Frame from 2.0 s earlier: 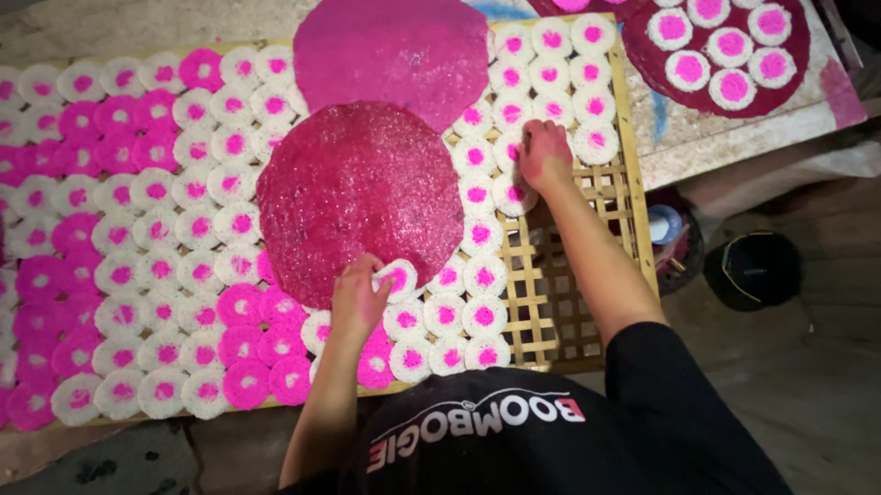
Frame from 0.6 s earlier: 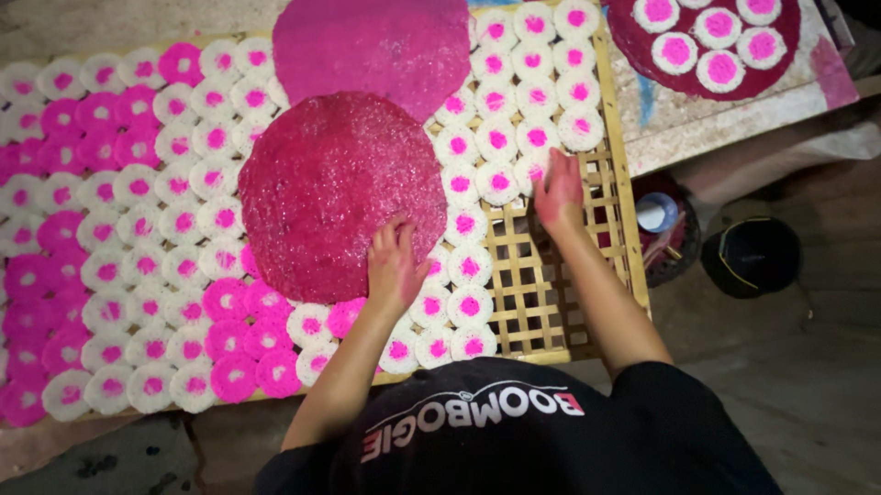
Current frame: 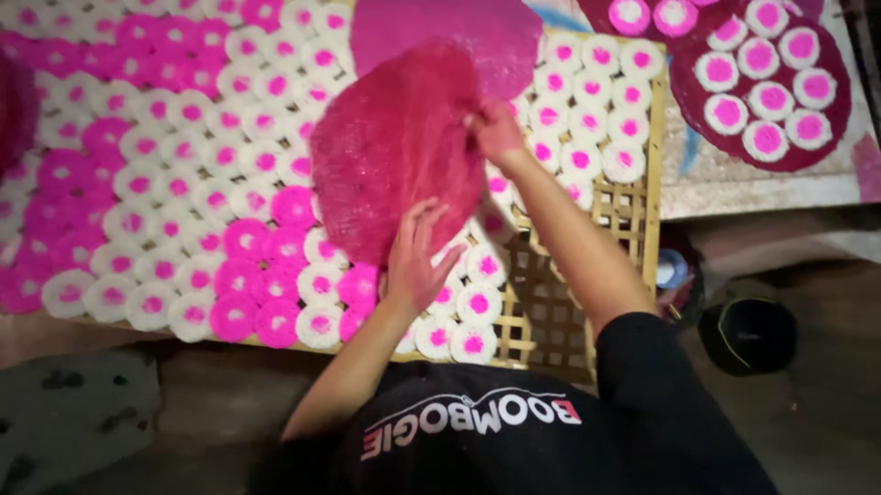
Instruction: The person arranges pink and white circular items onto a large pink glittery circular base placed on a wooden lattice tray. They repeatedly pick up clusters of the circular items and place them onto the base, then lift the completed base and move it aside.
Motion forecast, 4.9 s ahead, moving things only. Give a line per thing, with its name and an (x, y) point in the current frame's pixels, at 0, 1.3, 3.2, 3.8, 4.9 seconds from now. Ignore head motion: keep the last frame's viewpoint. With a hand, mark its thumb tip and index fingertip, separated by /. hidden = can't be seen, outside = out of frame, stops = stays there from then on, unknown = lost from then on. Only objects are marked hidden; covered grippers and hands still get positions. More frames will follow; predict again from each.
dark pink glossy round sheet: (399, 148) (499, 74) (46, 133) outside outside
magenta round sheet: (452, 30) (500, 98) (99, 126) outside hidden
left hand: (457, 249)/(440, 213) (369, 289)/(359, 267) outside/(54, 269) outside outside
right hand: (466, 117)/(456, 100) (578, 86)/(583, 83) outside (88, 116)/(87, 88) outside

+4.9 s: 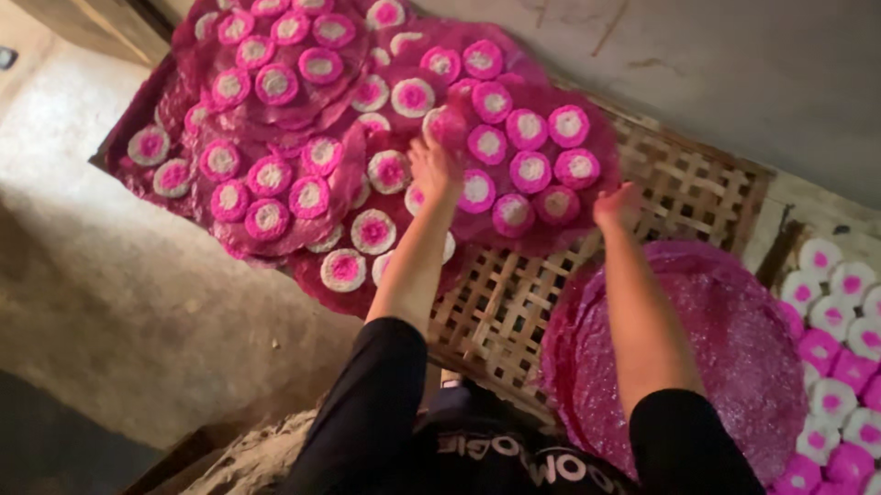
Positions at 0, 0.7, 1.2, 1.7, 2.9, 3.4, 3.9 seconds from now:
translucent pink round sheet: (530, 162) (402, 207) (396, 202) (435, 230) outside outside outside
pink cracker with white center: (491, 102) (366, 136) (365, 140) (415, 167) outside outside outside
pink cracker with white center: (569, 125) (448, 165) (447, 163) (484, 181) outside outside outside
pink cracker with white center: (487, 143) (360, 182) (359, 186) (404, 209) outside outside outside
pink cracker with white center: (526, 129) (403, 166) (403, 166) (444, 193) outside outside outside
pink cracker with white center: (577, 168) (458, 208) (455, 209) (495, 232) outside outside outside
pink cracker with white center: (530, 170) (407, 213) (405, 212) (443, 239) outside outside outside
pink cracker with white center: (556, 205) (438, 248) (433, 249) (465, 278) outside outside outside
pink cracker with white center: (475, 190) (348, 234) (346, 235) (380, 250) outside outside outside
pink cracker with white center: (513, 214) (388, 259) (386, 258) (419, 284) outside outside outside
left hand: (461, 151)/(430, 132) (301, 170)/(300, 158) (322, 248)/(306, 240) (350, 255)/(336, 239) outside outside outside
right hand: (605, 182)/(633, 169) (496, 230)/(501, 226) (479, 193)/(492, 187) (522, 209)/(523, 210) outside outside outside

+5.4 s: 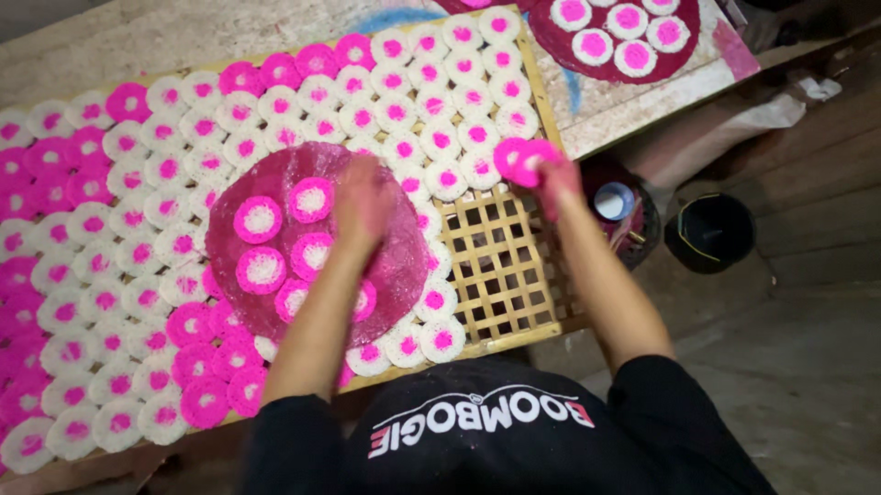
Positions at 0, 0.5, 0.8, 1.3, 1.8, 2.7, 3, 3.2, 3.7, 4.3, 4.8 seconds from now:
pink cracker with white center: (540, 162) (524, 155) (315, 240) stops
pink cracker with white center: (513, 159) (340, 223) stops
pink cracker with white center: (311, 199) (302, 200) (346, 188) (438, 213) (311, 264) stops
pink cracker with white center: (335, 225) (335, 225) (339, 223) (345, 222) (416, 254) (339, 296) stops
pink cracker with white center: (358, 298) (358, 298) (358, 298) (358, 298) (358, 298) (300, 356) (370, 322) (365, 328) (346, 339) stops
pink cracker with white center: (315, 256) (315, 256) (315, 256) (315, 256) (315, 256) (315, 256) (315, 256) (181, 308) (185, 349) (310, 406) (220, 447)
pink cracker with white center: (296, 300) (296, 300) (296, 300) (296, 300) (296, 300) (296, 300) (296, 300) (296, 300) (296, 300) (125, 384) (154, 401)
left hand: (397, 187)/(379, 159) (306, 193)/(297, 181) (358, 203)/(349, 185) (344, 225)/(329, 201) (417, 262)/(410, 251) (317, 352)/(311, 341) (249, 337)/(237, 309) (184, 309)/(161, 278) (224, 340)/(219, 325) (159, 376)/(135, 344) (250, 380)/(238, 361)
right hand: (534, 160)/(535, 149) (553, 148)/(558, 127) (458, 183)/(443, 191) (453, 213)/(458, 196) (449, 219)/(432, 235) (394, 303)/(389, 305) (378, 319)/(378, 302) (373, 328)/(376, 306) (335, 345)/(333, 328) (375, 383)/(383, 358) (334, 365)/(325, 355)

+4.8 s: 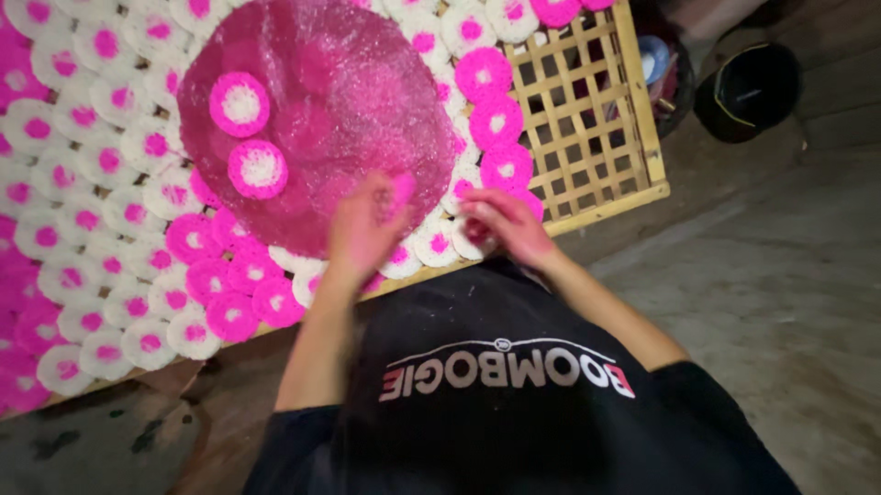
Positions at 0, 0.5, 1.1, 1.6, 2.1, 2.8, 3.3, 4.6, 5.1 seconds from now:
translucent pink round sheet: (315, 127) (315, 127) (315, 127) (315, 127) (315, 127) (308, 115) (176, 111) outside outside
pink cracker with white center: (399, 190) (537, 71) (505, 84) stops
pink cracker with white center: (240, 104) (251, 85) (343, 64) (617, 55) (464, 91) stops
pink cracker with white center: (257, 168) (257, 168) (257, 168) (299, 139) (329, 141) (606, 13) (500, 81) stops
white cracker with pink center: hidden hidden hidden hidden hidden hidden (447, 74) (482, 138) (445, 142)
white cracker with pink center: hidden hidden hidden hidden hidden hidden (402, 34) (281, 67) (501, 176)
white cracker with pink center: hidden hidden hidden hidden hidden hidden (444, 134) (444, 134) (340, 179)
left hand: (414, 213)/(397, 196) (266, 106)/(222, 75) (356, 78)/(338, 41) (299, 140)/(268, 102) (342, 150)/(321, 140) (240, 119)/(169, 94) (71, 149)/(29, 126) (286, 85)/(274, 71) (339, 178)/(333, 139)
right hand: (490, 201)/(471, 196) (542, 70)/(548, 49) (465, 91)/(457, 90) (598, 69)/(604, 51) (513, 92)/(518, 85) (596, 31)/(603, 14) (564, 64)/(568, 51) (499, 142)/(519, 118) (513, 174)/(516, 158)

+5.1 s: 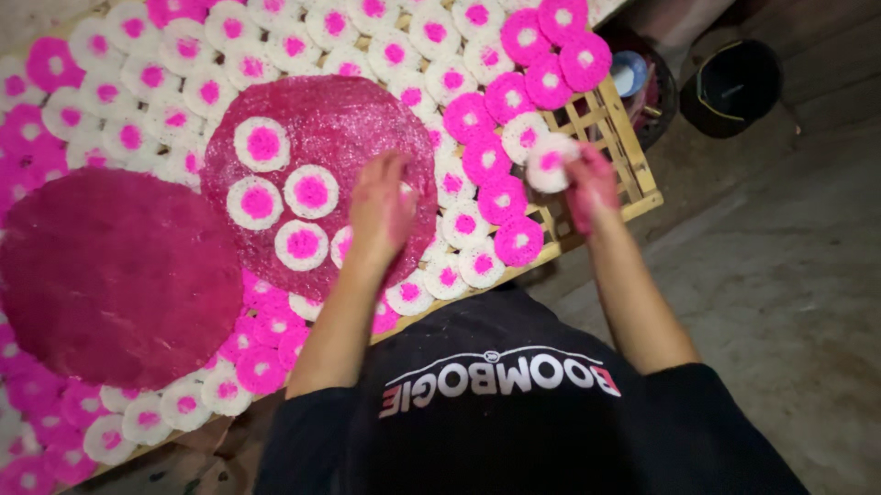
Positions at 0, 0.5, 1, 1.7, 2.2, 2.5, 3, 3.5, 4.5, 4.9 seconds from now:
white cracker with pink center: (405, 195) (399, 198) (545, 209) (549, 203) stops
white cracker with pink center: (347, 247) (347, 247) (347, 247) (436, 204) (541, 110) (548, 114) (557, 110) stops
white cracker with pink center: (262, 143) (262, 143) (262, 143) (262, 143) (243, 124) (255, 123) (480, 144) (567, 146) stops
white cracker with pink center: (311, 191) (311, 191) (311, 191) (311, 191) (311, 191) (311, 191) (311, 191) (313, 164) (580, 180) (583, 188)
white cracker with pink center: (255, 202) (255, 202) (255, 202) (255, 202) (255, 202) (255, 202) (255, 202) (255, 202) (242, 168) (301, 154)
left hand: (418, 188)/(407, 153) (400, 188)/(382, 181) (429, 227)/(425, 199) (432, 219)/(427, 198) (250, 135)/(209, 109) (246, 129)/(222, 109) (471, 181)/(462, 143) (298, 168)/(275, 148) (246, 176)/(214, 154) (298, 176)/(282, 164)
right hand: (564, 155)/(563, 141) (552, 183)/(569, 153) (553, 209)/(553, 188) (511, 207)/(495, 201) (549, 109)/(552, 93) (549, 115)/(562, 95) (491, 149)/(474, 148) (557, 160)/(578, 138) (572, 192)/(588, 173) (475, 194)/(468, 183)

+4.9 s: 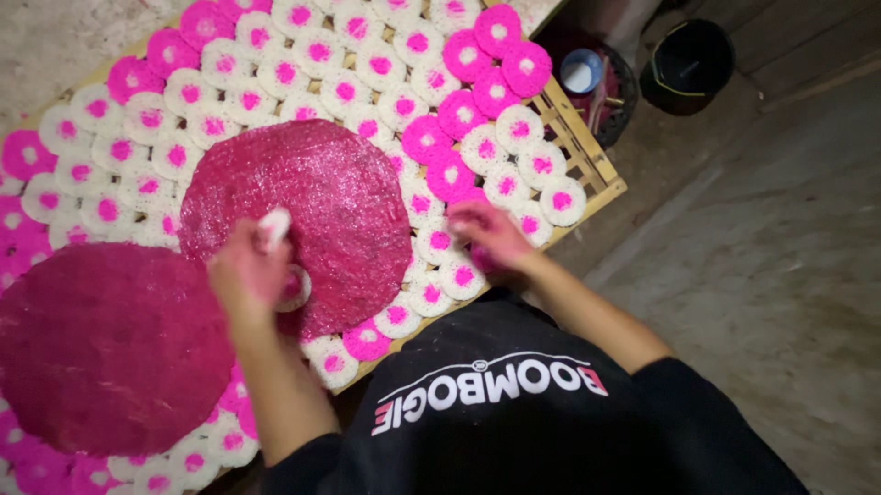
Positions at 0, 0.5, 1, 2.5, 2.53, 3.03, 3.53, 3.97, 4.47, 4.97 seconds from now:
translucent pink round sheet: (110, 349) (110, 349) (110, 349) (111, 346) (112, 348) (266, 244) (302, 207) (344, 231) outside outside
glittery crimson round sheet: (296, 227) (296, 227) (296, 227) (296, 227) (296, 227) (310, 213) (321, 202) (383, 207) outside outside
white cracker with pink center: (273, 228) (557, 126) (555, 123) (530, 108) (530, 108) (530, 108) (530, 108) (530, 108) (530, 108) hidden
white cracker with pink center: (292, 286) (297, 274) (303, 286) (552, 143) (552, 143) (552, 143) (552, 143) (552, 143) (552, 143) hidden
left hand: (281, 244)/(264, 237) (314, 254)/(274, 231) (304, 274)/(295, 276) (211, 276)/(190, 263) (209, 279)/(190, 265) (378, 212)/(367, 187) (232, 234)/(183, 245) (283, 216)/(266, 211) outside outside
right hand: (455, 225)/(448, 214) (553, 124)/(557, 107) (554, 131)/(578, 94) (558, 123)/(563, 98) (557, 121)/(562, 97) (544, 118)/(540, 97) (547, 130)/(541, 112) (493, 173)/(488, 160) (445, 267)/(440, 261) (305, 358)/(299, 354)

